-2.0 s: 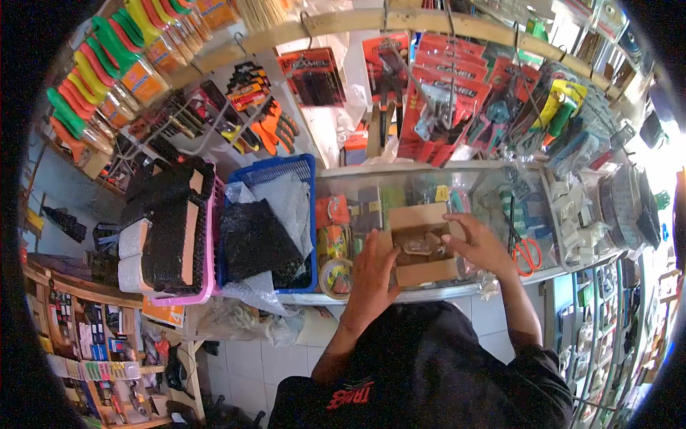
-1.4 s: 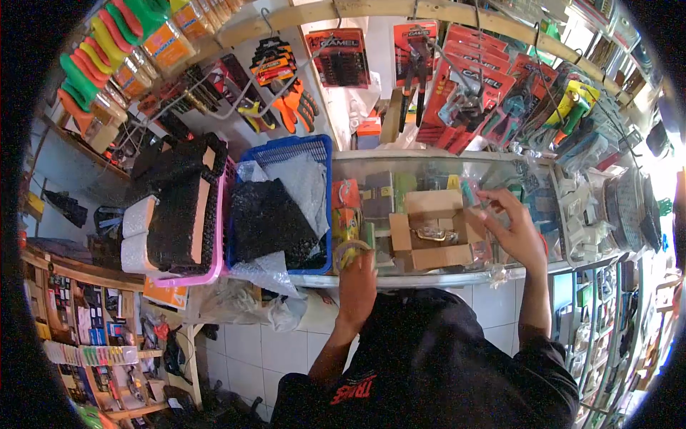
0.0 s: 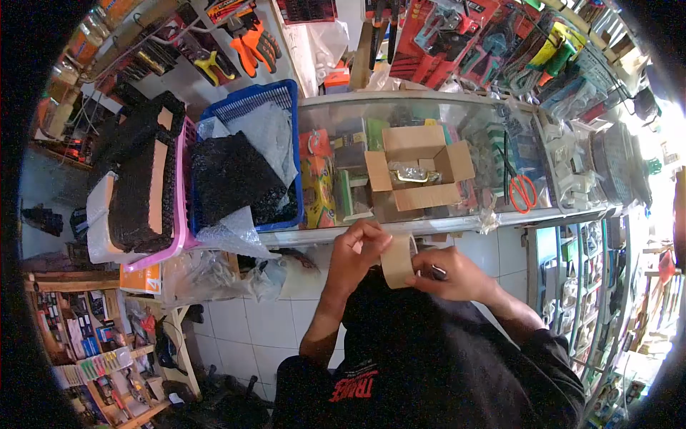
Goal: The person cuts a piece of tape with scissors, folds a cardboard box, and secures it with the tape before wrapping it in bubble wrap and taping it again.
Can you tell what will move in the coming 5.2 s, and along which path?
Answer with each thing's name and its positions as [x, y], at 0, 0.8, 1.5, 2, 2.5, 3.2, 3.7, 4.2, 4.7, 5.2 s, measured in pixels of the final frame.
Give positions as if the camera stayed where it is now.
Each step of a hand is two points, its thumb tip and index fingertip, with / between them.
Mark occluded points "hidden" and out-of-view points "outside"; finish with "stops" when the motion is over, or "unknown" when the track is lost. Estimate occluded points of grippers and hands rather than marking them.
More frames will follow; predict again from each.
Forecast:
roll of clear packing tape: [399, 262] [395, 280] [392, 287] [395, 295] [402, 293] [414, 302] [411, 306] [405, 305] stops
orange-handled scissors: [517, 182] [517, 182] [513, 182] [519, 181] [549, 181] [479, 266] [461, 279] [447, 273] stops
left hand: [387, 241]/[386, 238] [389, 267]/[389, 258] [388, 264]/[382, 261] [391, 270]/[387, 269] [391, 262]/[393, 264] [413, 276]/[408, 274] [411, 278]/[407, 274] [405, 276]/[403, 271] stops
right hand: [410, 284]/[417, 274] [409, 307]/[410, 296] [518, 194]/[521, 182] [522, 184]/[525, 168] [542, 190]/[552, 171] [481, 296]/[475, 248] [471, 310]/[453, 268] [458, 299]/[435, 264] [454, 291]/[433, 262] [453, 294]/[436, 264]

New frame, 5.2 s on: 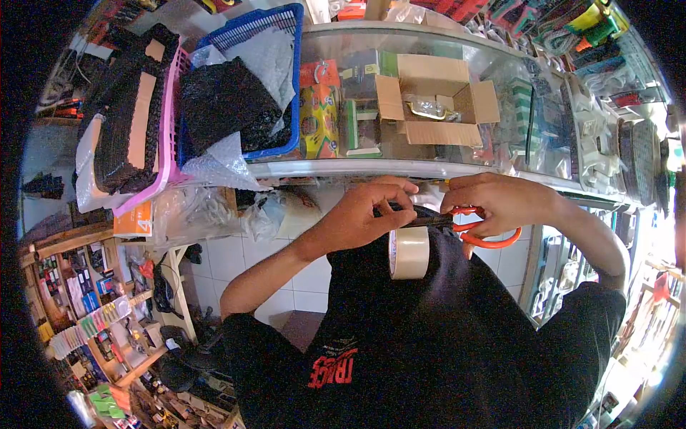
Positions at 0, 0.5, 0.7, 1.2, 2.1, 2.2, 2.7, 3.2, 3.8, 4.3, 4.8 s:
roll of clear packing tape: [408, 253] [411, 252] [409, 250] [404, 223] [341, 139] stops
orange-handled scissors: [459, 222] [463, 225] [503, 208] [552, 162] [535, 146] [538, 146] [541, 150] stops
left hand: [409, 217]/[407, 213] [411, 212]/[408, 209] [406, 213]/[404, 208] [417, 259]/[408, 176] [371, 150]/[352, 90] [391, 162]/[341, 106] [440, 143]/[412, 91] [436, 109]/[402, 65] [435, 109]/[415, 63] [433, 114]/[429, 72] [431, 116]/[427, 79]
right hand: [464, 251]/[447, 213] [474, 274]/[451, 207] [513, 255]/[498, 185] [547, 160]/[554, 151] [534, 158]/[549, 140] [539, 160]/[557, 141] [465, 140]/[479, 103] [462, 102]/[483, 65] [470, 93]/[470, 81] [473, 85]/[467, 77] [485, 101]/[481, 87]

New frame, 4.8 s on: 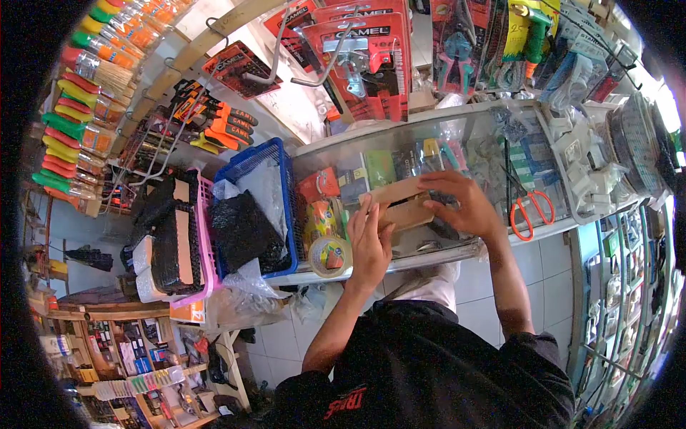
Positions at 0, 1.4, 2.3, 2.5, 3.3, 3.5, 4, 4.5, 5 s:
left hand: [391, 226]/[372, 201] [409, 227]/[431, 202] [402, 230]/[425, 203] [401, 229]/[426, 204] [422, 233]/[419, 196] [426, 232]/[420, 195] [428, 229]/[419, 189] stops
right hand: [428, 201]/[425, 187] [441, 206]/[446, 186] [444, 213]/[438, 186] [441, 211]/[434, 190] [455, 184]/[449, 169] [454, 184]/[442, 171] [454, 179]/[441, 174] [455, 181]/[442, 175] [449, 182]/[439, 175]

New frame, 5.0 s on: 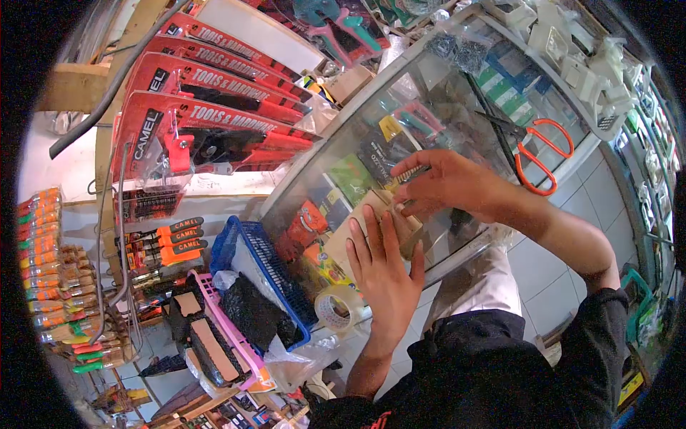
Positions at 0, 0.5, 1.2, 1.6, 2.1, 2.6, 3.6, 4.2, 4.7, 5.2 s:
roll of clear packing tape: [339, 308] [339, 308] [339, 308] [339, 308] [339, 308] [339, 308] [339, 308] [339, 308] [348, 308] [579, 354]
left hand: [420, 245]/[383, 211] [422, 243]/[382, 209] [419, 242]/[388, 209] [420, 243]/[386, 209] [423, 244]/[385, 209] [426, 246]/[371, 215] [421, 261]/[346, 228] [417, 252]/[366, 240] [373, 310]/[358, 313] [586, 368]/[573, 365]
right hand: [407, 191]/[394, 180] [400, 196]/[395, 183] [396, 204]/[404, 206] [395, 206]/[400, 212] [394, 208]/[413, 223] [393, 201]/[406, 196] [381, 217]/[397, 208] [437, 214]/[436, 204] [540, 251]/[533, 245] [593, 383]/[588, 365]

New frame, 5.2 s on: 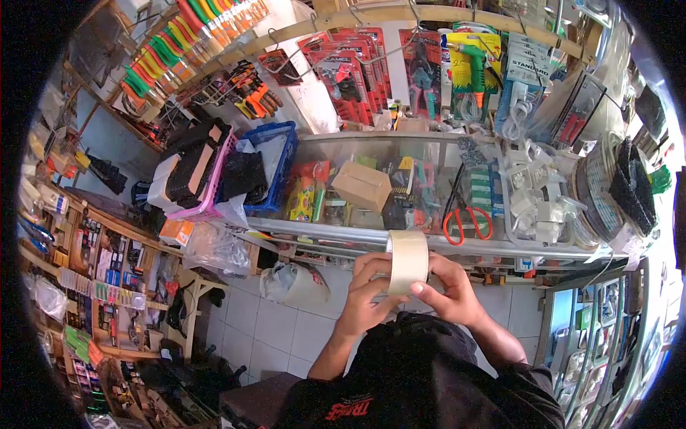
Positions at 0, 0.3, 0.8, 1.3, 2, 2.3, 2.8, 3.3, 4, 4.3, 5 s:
roll of clear packing tape: [408, 263] [399, 288] [383, 319] [387, 360] [388, 356] [386, 354] [390, 347] [401, 349] [403, 357] [401, 362] [395, 372]
orange-handled scissors: [464, 213] [464, 213] [464, 213] [464, 213] [464, 213] [458, 212] [462, 212] [480, 247] [461, 351] [450, 355] [441, 359]
left hand: [409, 297]/[402, 279] [375, 285]/[375, 254] [377, 300]/[373, 298] [380, 336]/[375, 332] [391, 335]/[385, 329] [390, 333]/[390, 317] [392, 321]/[391, 321] [406, 322]/[406, 321] [408, 339]/[408, 337] [404, 346]/[407, 344] [401, 354]/[401, 351]
right hand: [410, 290]/[411, 276] [402, 315]/[407, 303] [384, 338]/[398, 326] [387, 366]/[391, 362] [451, 277]/[454, 261] [459, 223]/[473, 208] [459, 216]/[471, 208] [469, 262]/[480, 235] [459, 372]/[462, 343] [448, 375]/[454, 350] [434, 378]/[444, 356]

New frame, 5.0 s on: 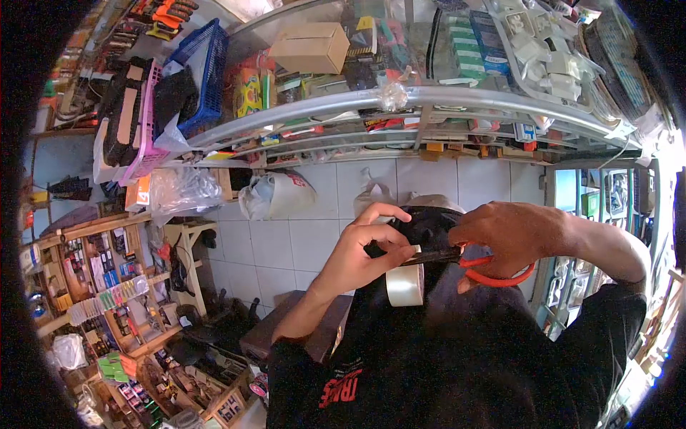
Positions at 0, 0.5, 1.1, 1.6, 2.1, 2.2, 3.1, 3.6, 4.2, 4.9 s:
roll of clear packing tape: [405, 284] [399, 289] [398, 287] [401, 272] [413, 247] [413, 242] [393, 204] [247, 79] [242, 65] [242, 65]
orange-handled scissors: [467, 257] [461, 262] [457, 255] [502, 212] [504, 172] [503, 168] [444, 53] [441, 44] [475, 36] [475, 36]
left hand: [408, 255]/[407, 252] [405, 260]/[403, 256] [404, 257]/[401, 252] [404, 249]/[403, 243] [416, 221]/[412, 217] [417, 217]/[412, 211] [400, 221]/[366, 145] [275, 86]/[237, 47] [388, 182]/[385, 97] [421, 200]/[379, 102]
right hand: [464, 289]/[470, 252] [462, 290]/[473, 252] [468, 302]/[462, 241] [506, 255]/[505, 203] [502, 208]/[508, 169] [500, 204]/[509, 167] [447, 62]/[459, 55] [447, 62]/[453, 43] [433, 117]/[427, 100] [405, 119]/[404, 92]

